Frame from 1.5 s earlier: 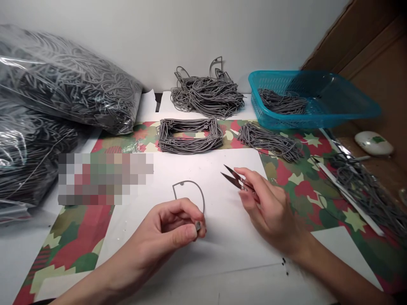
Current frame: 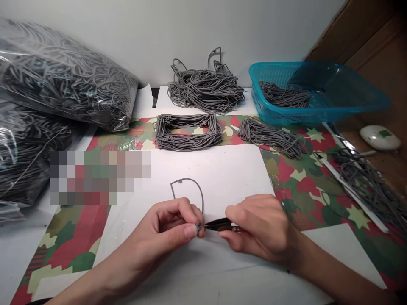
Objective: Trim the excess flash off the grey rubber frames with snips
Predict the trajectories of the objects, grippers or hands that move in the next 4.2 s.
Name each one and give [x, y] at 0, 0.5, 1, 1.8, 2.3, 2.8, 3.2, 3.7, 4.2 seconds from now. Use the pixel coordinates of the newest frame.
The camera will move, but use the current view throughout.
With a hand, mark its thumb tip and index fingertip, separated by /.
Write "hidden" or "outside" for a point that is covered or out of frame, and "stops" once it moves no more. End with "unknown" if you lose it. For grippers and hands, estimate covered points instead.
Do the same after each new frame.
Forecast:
left hand: [196, 228]/[189, 235] [198, 228]/[192, 236] [197, 230]/[193, 235] [195, 230]/[193, 236] [196, 230]/[193, 239] [197, 228]/[191, 238] [200, 226]/[196, 242] [197, 221]/[194, 235] [198, 223]/[193, 236]

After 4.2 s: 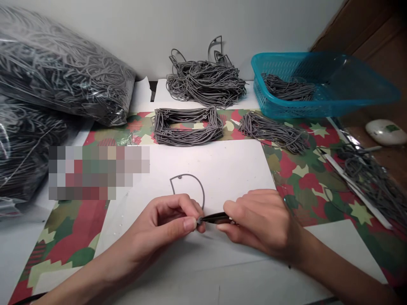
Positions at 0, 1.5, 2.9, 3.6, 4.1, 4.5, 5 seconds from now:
pink-handled thread snips: [226, 219] [227, 216] [226, 218] [239, 194] [239, 202] [244, 216] [240, 225]
left hand: [198, 219]/[193, 232] [198, 218]/[195, 229] [200, 217]/[196, 231] [202, 221]/[200, 224] [202, 219]/[203, 224] [204, 221]/[200, 222] [208, 224]/[201, 224]
right hand: [221, 228]/[224, 218] [219, 222]/[225, 216] [220, 224]/[223, 216] [234, 198]/[227, 201] [229, 206]/[225, 205] [220, 236]/[224, 216] [219, 229]/[209, 229]

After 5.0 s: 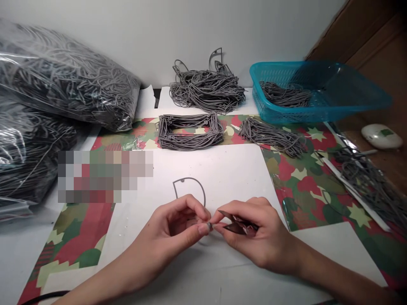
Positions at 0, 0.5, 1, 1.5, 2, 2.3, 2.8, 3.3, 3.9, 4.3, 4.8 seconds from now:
pink-handled thread snips: [241, 226] [239, 230] [235, 226] [235, 222] [234, 224] [234, 220] [234, 222] [233, 221] [232, 222] stops
left hand: [210, 224]/[204, 225] [211, 223]/[208, 226] [213, 224]/[210, 230] stops
right hand: [221, 231]/[211, 229] [226, 232]/[211, 230] [221, 234]/[212, 230] [216, 236]/[215, 234] stops

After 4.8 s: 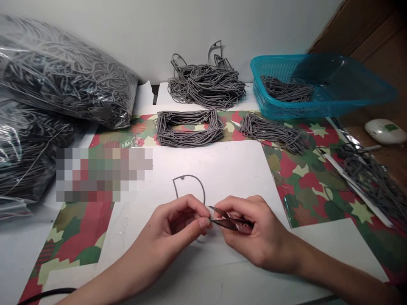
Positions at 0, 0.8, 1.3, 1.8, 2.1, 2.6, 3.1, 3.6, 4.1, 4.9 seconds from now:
pink-handled thread snips: [233, 222] [235, 220] [234, 209] [242, 199] [242, 194] [250, 168] [247, 164] stops
grey rubber frame: [194, 204] [193, 204] [192, 205] [193, 204] [192, 205] [199, 217] [197, 216] [199, 202] [200, 198] [209, 196]
left hand: [211, 220]/[208, 227] [211, 215]/[210, 225] [204, 212]/[206, 221] [202, 208]/[202, 215] [201, 207]/[202, 219] [186, 210]/[198, 203] [176, 187]/[181, 185] [166, 178]/[170, 178] [168, 179]/[167, 176] [158, 167]/[158, 172]
right hand: [221, 236]/[216, 230] [215, 235]/[221, 240] [220, 220]/[220, 214] [233, 202]/[232, 207] [230, 199]/[232, 202] [245, 172]/[247, 166] [210, 230]/[217, 226] [238, 180]/[237, 188] [233, 183]/[227, 172] [254, 165]/[255, 168]

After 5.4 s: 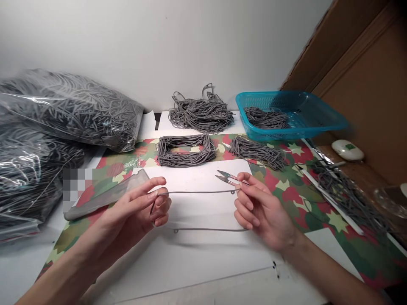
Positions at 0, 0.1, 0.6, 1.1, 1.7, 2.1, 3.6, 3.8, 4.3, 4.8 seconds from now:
grey rubber frame: [203, 211] [204, 210] [201, 207] [205, 202] [200, 196] [201, 199] [182, 146] [186, 147] hidden hidden
left hand: [161, 196]/[165, 183] [161, 196]/[166, 184] [161, 192]/[160, 188] [170, 193]/[169, 189] [170, 193]/[166, 192] [171, 195]/[167, 191] [155, 137]/[158, 138] [162, 137]/[165, 137] [202, 137]/[203, 141] [250, 155]/[248, 150]
right hand: [240, 183]/[241, 181] [240, 182]/[241, 180] [246, 183]/[244, 179] [248, 182]/[245, 177] [235, 186]/[233, 175] [234, 184]/[234, 178] [199, 133]/[200, 127] [211, 137]/[210, 131] [227, 179]/[217, 179] [218, 192]/[215, 196]

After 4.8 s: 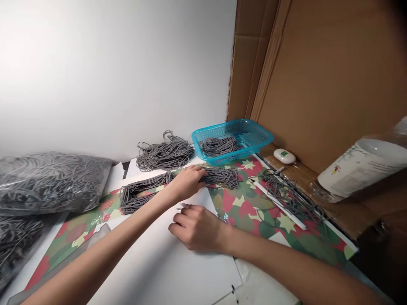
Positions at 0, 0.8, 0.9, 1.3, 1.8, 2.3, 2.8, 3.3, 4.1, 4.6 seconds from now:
pink-handled thread snips: [189, 207] [189, 207] [189, 207] [189, 207] [202, 196] [207, 194] stops
tangled pair of grey rubber frames: hidden [222, 179] [222, 178] [203, 149] [167, 140] [153, 126] [162, 174] [169, 213] [171, 241] [171, 241]
left hand: [208, 182]/[208, 177] [228, 184]/[225, 181] [228, 183]/[224, 182] [199, 141]/[198, 143] [161, 120]/[159, 118] [146, 107]/[139, 102] unknown
right hand: [180, 228]/[179, 232] [181, 229]/[178, 231] [181, 229]/[178, 232] [181, 228]/[178, 233] [183, 217]/[176, 212] [191, 203]/[191, 181] [201, 188]/[207, 168] [207, 168]/[209, 165] [186, 220]/[184, 222] [192, 205]/[192, 206]

